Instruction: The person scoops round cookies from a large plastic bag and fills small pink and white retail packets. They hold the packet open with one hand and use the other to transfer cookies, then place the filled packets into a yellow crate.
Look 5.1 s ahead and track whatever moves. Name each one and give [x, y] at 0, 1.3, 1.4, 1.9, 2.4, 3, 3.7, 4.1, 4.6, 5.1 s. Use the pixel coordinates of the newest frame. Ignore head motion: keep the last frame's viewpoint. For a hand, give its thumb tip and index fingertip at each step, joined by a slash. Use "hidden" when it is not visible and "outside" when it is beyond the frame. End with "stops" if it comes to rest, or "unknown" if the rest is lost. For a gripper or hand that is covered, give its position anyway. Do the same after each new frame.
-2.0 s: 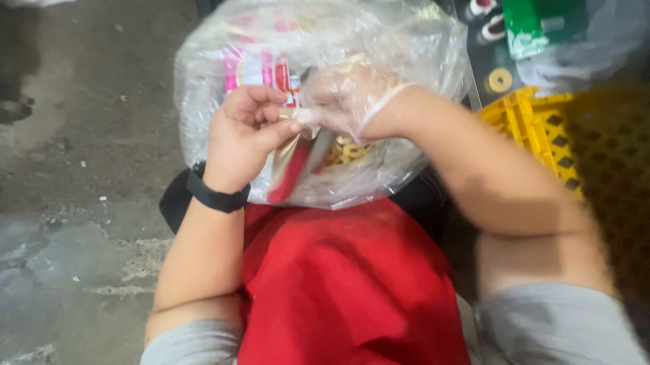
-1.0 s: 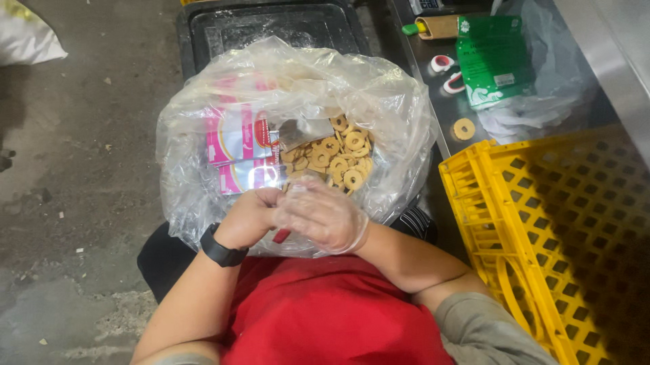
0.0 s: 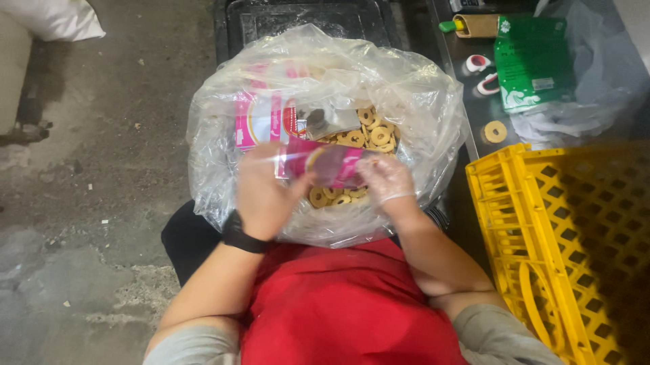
pink and white cookie packet: [325, 165] [334, 163] [325, 161] [264, 113] [222, 120] [224, 122] [224, 119] [224, 118] [229, 119] [276, 128]
handful of ring cookies: hidden hidden hidden hidden hidden hidden [321, 175] [297, 187] [315, 189] [344, 169]
left hand: [311, 179]/[296, 158] [297, 174]/[296, 163] [305, 191]/[290, 151] [264, 148]/[234, 99] [240, 143]/[183, 105] [241, 143]/[186, 105] [241, 141]/[188, 99] [243, 143]/[189, 99] [245, 141]/[193, 99] [274, 155]/[241, 103]
right hand: [359, 169]/[357, 170] [354, 185]/[351, 166] [345, 176]/[341, 168] [368, 142]/[364, 140] [336, 161]/[329, 151] [328, 181]/[333, 186] [321, 173]/[319, 163] [299, 188]/[302, 169] [318, 195]/[305, 172] [349, 182]/[337, 169]

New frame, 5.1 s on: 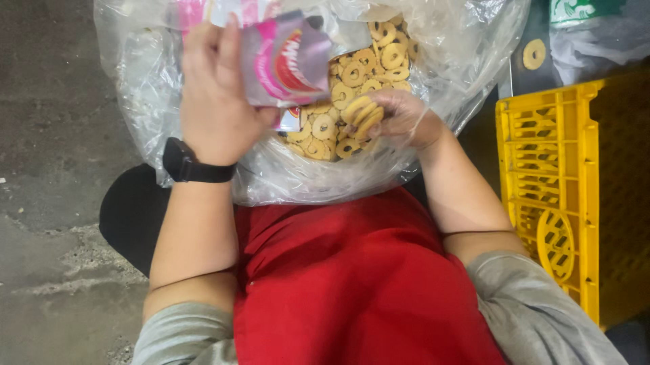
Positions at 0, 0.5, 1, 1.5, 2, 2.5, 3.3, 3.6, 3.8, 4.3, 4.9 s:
pink and white cookie packet: [276, 63] [273, 61] [276, 60] [274, 59] [278, 66] [292, 76] [311, 83] [314, 84] [311, 88] [312, 96] [330, 94]
handful of ring cookies: [363, 115] [342, 125] [347, 126] [351, 126] [354, 126] [371, 106] [353, 58] [356, 76] [307, 96] [307, 104] [321, 94]
left hand: [269, 99]/[223, 24] [266, 106]/[215, 19] [271, 110]/[219, 19] [274, 106]/[221, 19] [273, 107]/[229, 19] [281, 111]/[253, 25] [316, 127]/[262, 30] [314, 119]/[269, 33] [313, 121]/[260, 29] [296, 89]/[268, 37] [286, 81]/[319, 79]
right hand: [370, 132]/[352, 114] [343, 130]/[328, 102] [309, 125]/[320, 103] [314, 142]/[328, 102] [352, 132]/[352, 110] [364, 113]/[366, 77] [350, 80]/[375, 47] [357, 78]/[361, 68] [356, 87]/[344, 76] [362, 79]/[350, 72] [366, 87]/[382, 26]

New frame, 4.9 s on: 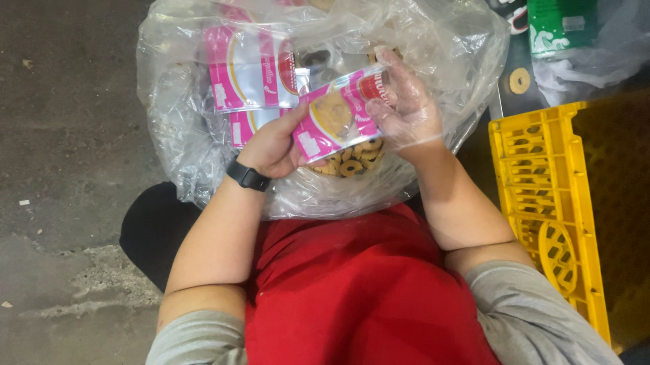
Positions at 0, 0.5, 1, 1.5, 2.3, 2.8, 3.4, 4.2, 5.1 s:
pink and white cookie packet: [340, 115] [340, 121] [329, 136] [293, 94] [225, 68] [221, 70] [224, 75] [225, 76] [230, 78]
handful of ring cookies: [332, 115] [330, 121] [322, 141] [274, 99] [218, 80] [213, 83] [217, 83] [218, 83] [222, 84]
handful of ring cookies: hidden hidden hidden hidden hidden [343, 98] [387, 118] [395, 106] [355, 137]
left hand: [302, 104]/[329, 103] [311, 115]/[321, 94] [313, 116]/[324, 98] [262, 97]/[275, 81] [193, 76]/[209, 41] [187, 76]/[203, 41] [192, 76]/[209, 45] [192, 76]/[209, 45] [197, 75]/[215, 44]
right hand: [372, 108]/[385, 57] [362, 140]/[354, 130] [363, 138]/[351, 133] [398, 82]/[390, 54] [333, 118]/[323, 92] [345, 114]/[342, 81] [391, 115]/[389, 102] [380, 117]/[377, 95] [351, 149]/[349, 122]

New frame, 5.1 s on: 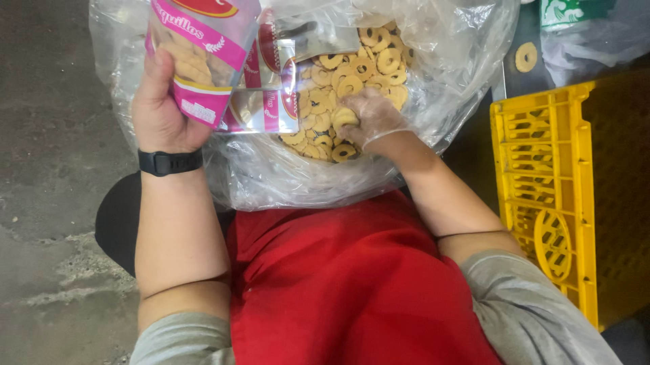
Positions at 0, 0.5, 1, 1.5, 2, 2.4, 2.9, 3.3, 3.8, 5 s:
pink and white cookie packet: [198, 57] [201, 56] [196, 57] [251, 70] [315, 103] [303, 97] [310, 82] [342, 59] [342, 55] [649, 138]
handful of ring cookies: [189, 64] [192, 63] [187, 64] [230, 81] [300, 98] [290, 94] [300, 89] [329, 67] [327, 69] [639, 140]
handful of ring cookies: [345, 121] [340, 91] [368, 78] [394, 92] [376, 93] [317, 97] [322, 93] [354, 72] [346, 71] outside
left hand: [156, 54]/[177, 15] [159, 55]/[178, 14] [154, 54]/[176, 14] [220, 80]/[215, 26] [297, 116]/[275, 50] [291, 110]/[266, 46] [296, 118]/[261, 43] [306, 95]/[305, 92] [301, 95]/[311, 82] [271, 100]/[267, 92]
right hand: [341, 134]/[339, 103] [339, 86]/[347, 68] [364, 85]/[368, 55] [408, 87]/[387, 77] [366, 115]/[371, 76] [350, 103]/[327, 77] [322, 64]/[329, 65] [366, 51]/[374, 49] [367, 73]/[360, 49] outside

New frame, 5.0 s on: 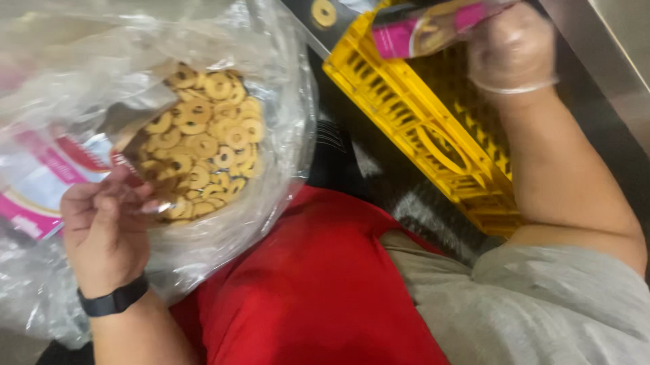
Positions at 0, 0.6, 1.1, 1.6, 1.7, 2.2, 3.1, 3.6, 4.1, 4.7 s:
pink and white cookie packet: [103, 222] [103, 222] [103, 222] [103, 222] [103, 222] [103, 222] [145, 182] [145, 179] [194, 201] [196, 223]
left hand: [106, 202]/[100, 197] [71, 245]/[71, 228] unknown

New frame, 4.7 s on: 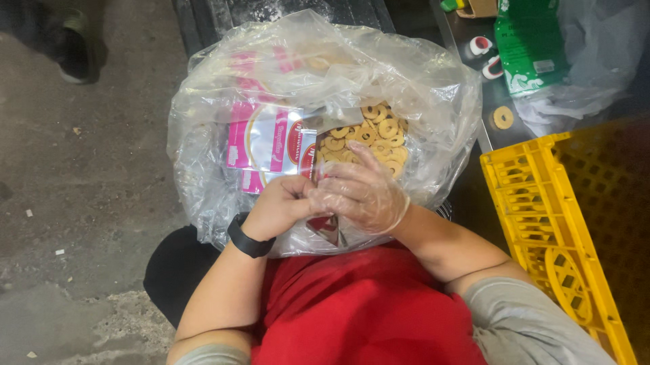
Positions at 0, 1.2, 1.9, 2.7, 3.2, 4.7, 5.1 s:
pink and white cookie packet: [325, 211] [330, 165] [329, 155] [327, 151] [315, 160] [275, 139] [276, 139]
left hand: [324, 204]/[317, 205] [309, 174]/[296, 178] [291, 162]/[288, 159] [311, 181]/[287, 142] [309, 182]/[300, 135] [289, 174]/[238, 123] [291, 175]/[240, 125]
right hand: [325, 206]/[317, 197] [359, 165]/[356, 163] [360, 153]/[355, 156] [346, 164]/[339, 159] [361, 154]/[354, 150] [384, 169]/[379, 156] [363, 177]/[375, 161]

